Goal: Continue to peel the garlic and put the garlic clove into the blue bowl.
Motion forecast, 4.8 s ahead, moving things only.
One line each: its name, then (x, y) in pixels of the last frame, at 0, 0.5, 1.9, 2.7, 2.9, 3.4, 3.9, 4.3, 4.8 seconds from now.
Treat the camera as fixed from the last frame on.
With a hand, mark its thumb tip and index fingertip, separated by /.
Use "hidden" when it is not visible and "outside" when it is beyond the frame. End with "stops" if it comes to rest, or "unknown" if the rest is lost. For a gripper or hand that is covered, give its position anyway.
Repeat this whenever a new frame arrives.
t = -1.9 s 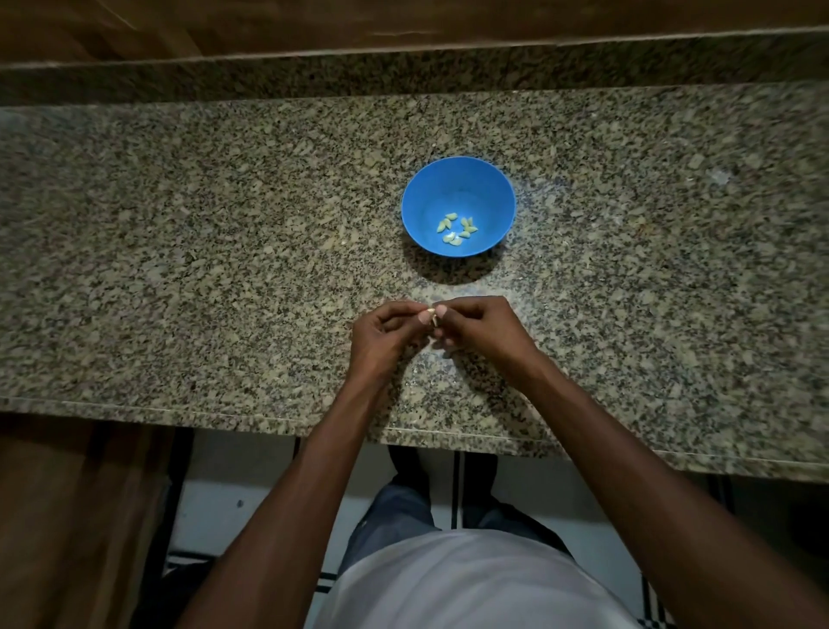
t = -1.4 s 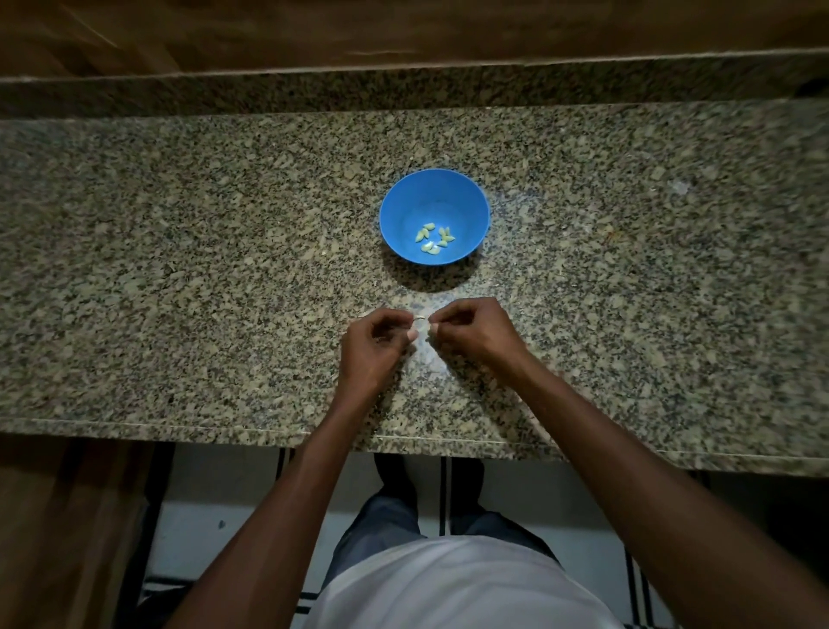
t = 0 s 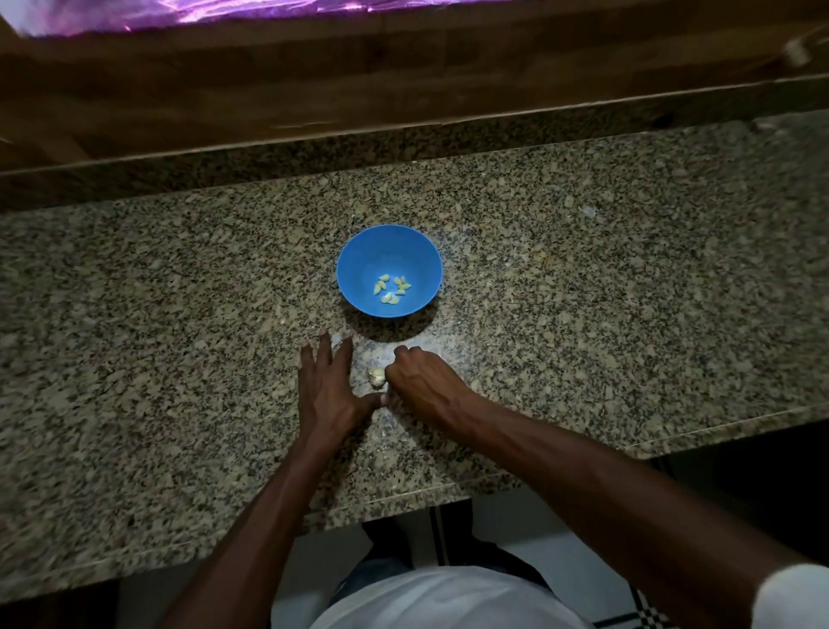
small garlic clove: hidden hidden (390, 375) (403, 389) (403, 388) (399, 389) (402, 375) (399, 374) (404, 385)
left hand: (394, 392)/(344, 336) (399, 392)/(347, 340) (389, 369)/(386, 375) (403, 381)/(396, 380) (401, 378)/(395, 381) (391, 394)/(397, 391) (400, 379)/(401, 380) (393, 369)/(396, 374) (400, 384)/(395, 380)

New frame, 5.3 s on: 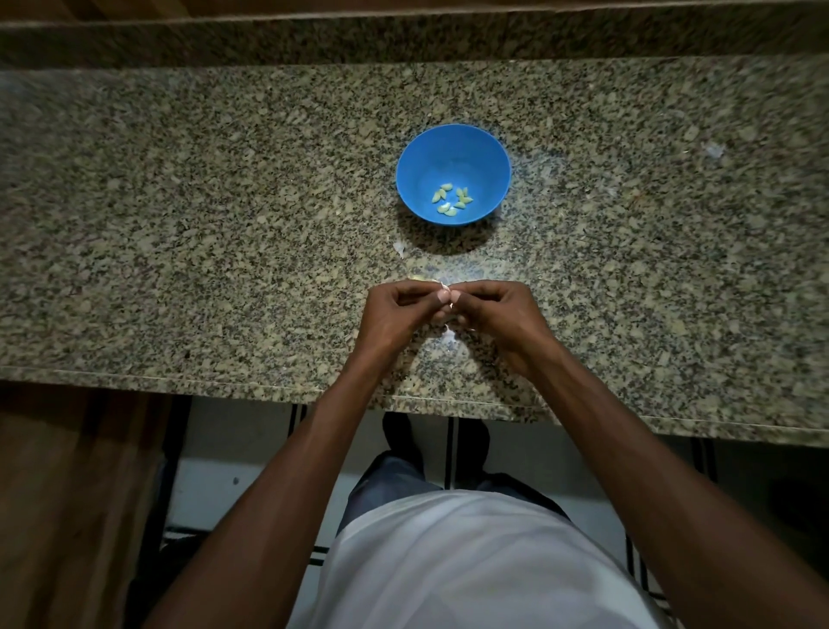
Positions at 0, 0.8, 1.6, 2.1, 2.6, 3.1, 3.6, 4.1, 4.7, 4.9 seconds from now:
small garlic clove: (449, 297) (452, 291) (436, 283) (434, 295) (430, 286) (434, 288) (439, 282) (435, 284) (431, 284) (428, 285)
left hand: (446, 295)/(441, 291) (448, 284)/(444, 293) (428, 278)/(428, 284) (434, 279)/(431, 285) (430, 263)/(429, 294) (435, 268)/(434, 293) (425, 285)/(433, 273) (428, 284)/(430, 273) (424, 279)/(428, 272) (420, 277)/(425, 274)
right hand: (450, 296)/(449, 296) (453, 292)/(452, 294) (443, 285)/(445, 289) (443, 293)/(441, 294) (437, 282)/(432, 289) (441, 290)/(434, 299) (444, 285)/(437, 291) (439, 286)/(434, 289) stops

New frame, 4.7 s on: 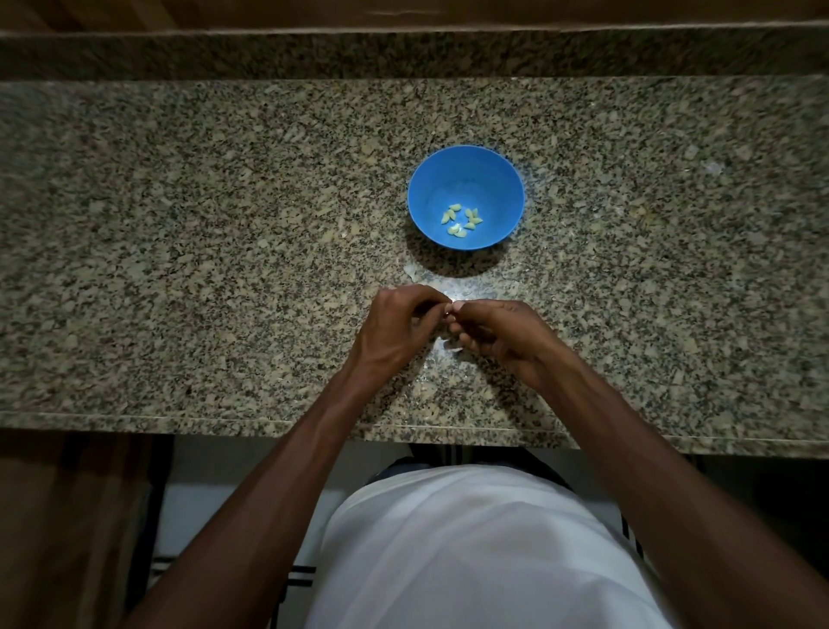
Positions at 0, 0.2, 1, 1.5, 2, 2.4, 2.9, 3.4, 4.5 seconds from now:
small garlic clove: (449, 311) (447, 312) (446, 322) (450, 328) (458, 335) hidden hidden hidden hidden
garlic skin scraps: hidden hidden hidden hidden hidden (480, 306) (480, 306) (479, 323) (463, 337)
left hand: (442, 306)/(445, 299) (438, 305)/(442, 300) (430, 311)/(429, 303) (443, 329)/(452, 315) (454, 339)/(450, 330) (420, 316)/(429, 307) (404, 288)/(424, 266) (391, 344)/(410, 329) (398, 372)/(411, 327)
right hand: (455, 311)/(449, 315) (453, 311)/(448, 316) (452, 328)/(447, 334) (455, 327)/(453, 334) (461, 339)/(459, 342) (498, 311)/(497, 302) (545, 257)/(538, 246) (495, 346)/(489, 336) (492, 353)/(475, 333)

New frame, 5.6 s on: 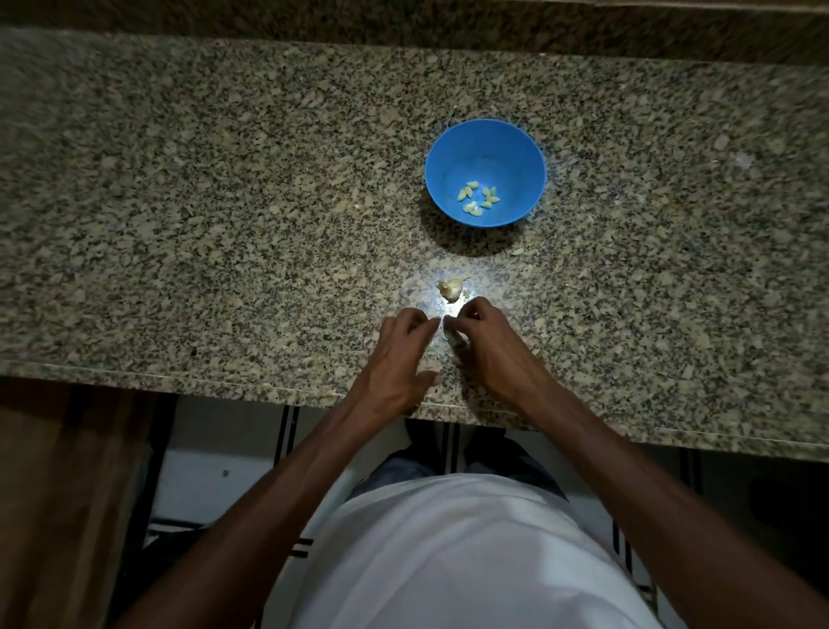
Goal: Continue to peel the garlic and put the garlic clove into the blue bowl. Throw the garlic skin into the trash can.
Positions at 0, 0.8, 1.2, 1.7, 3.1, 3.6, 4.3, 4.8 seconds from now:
garlic skin scraps: (449, 327) (431, 351) (422, 363) (131, 573) outside hidden hidden hidden
left hand: (436, 375)/(435, 320) (416, 372)/(428, 366) (360, 366)/(363, 370) (133, 594)/(134, 591) outside unknown
right hand: (461, 355)/(447, 329) (463, 370)/(462, 371) (418, 361)/(414, 367) (146, 559)/(142, 570) outside unknown

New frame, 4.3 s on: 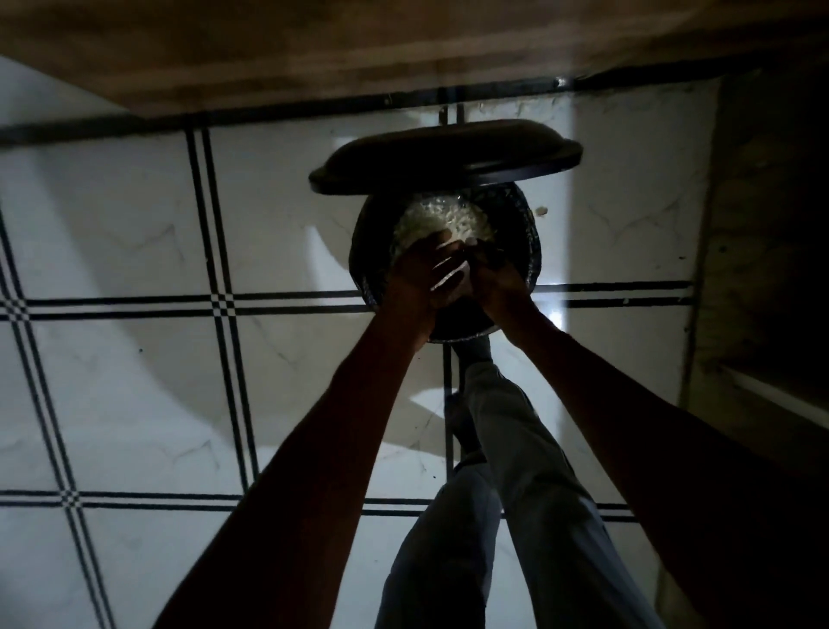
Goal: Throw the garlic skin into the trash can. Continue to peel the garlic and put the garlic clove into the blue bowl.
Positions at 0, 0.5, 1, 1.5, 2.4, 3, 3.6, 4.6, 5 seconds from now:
left hand: (428, 249)/(450, 243) outside unknown
right hand: (467, 242)/(465, 248) outside unknown

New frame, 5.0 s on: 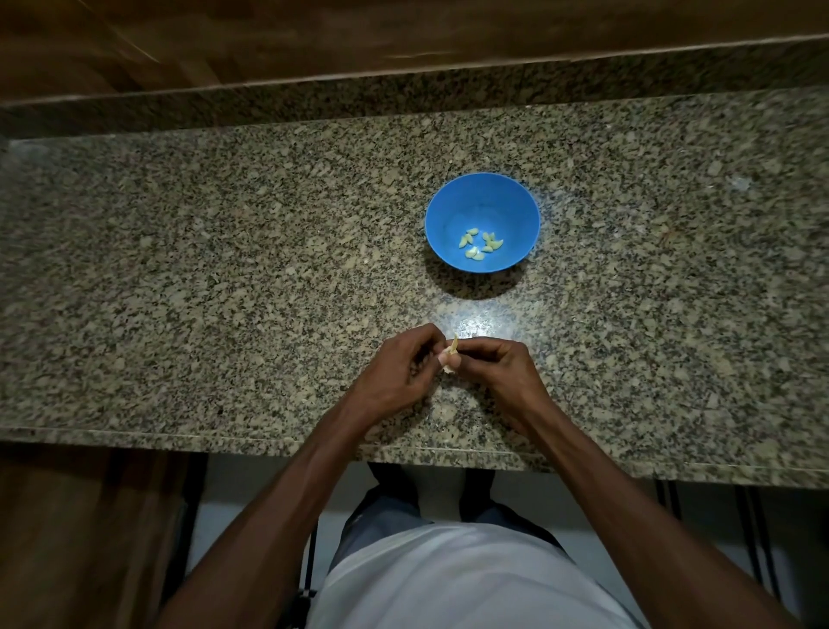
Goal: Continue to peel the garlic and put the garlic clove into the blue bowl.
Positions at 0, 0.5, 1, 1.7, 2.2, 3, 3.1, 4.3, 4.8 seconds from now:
partial garlic bulb: (449, 357) (447, 343) (452, 334) (446, 331) stops
small garlic clove: hidden hidden (420, 339) (443, 349) (448, 359) (441, 369) (444, 370) (446, 357) (429, 363)
left hand: (447, 353)/(441, 355) (439, 338)/(438, 335) (416, 338)/(416, 331) (446, 346)/(422, 332) (451, 361)/(435, 342) (446, 368)/(428, 350) (448, 367)/(429, 346) (454, 358)/(450, 361) (430, 365)/(425, 361)
right hand: (448, 359)/(447, 346) (445, 345)/(448, 336) (452, 333)/(454, 323) (446, 348)/(445, 343) (454, 351)/(453, 358) (445, 368)/(442, 363) (449, 366)/(448, 366) (452, 353)/(448, 351) (474, 344)/(468, 346)

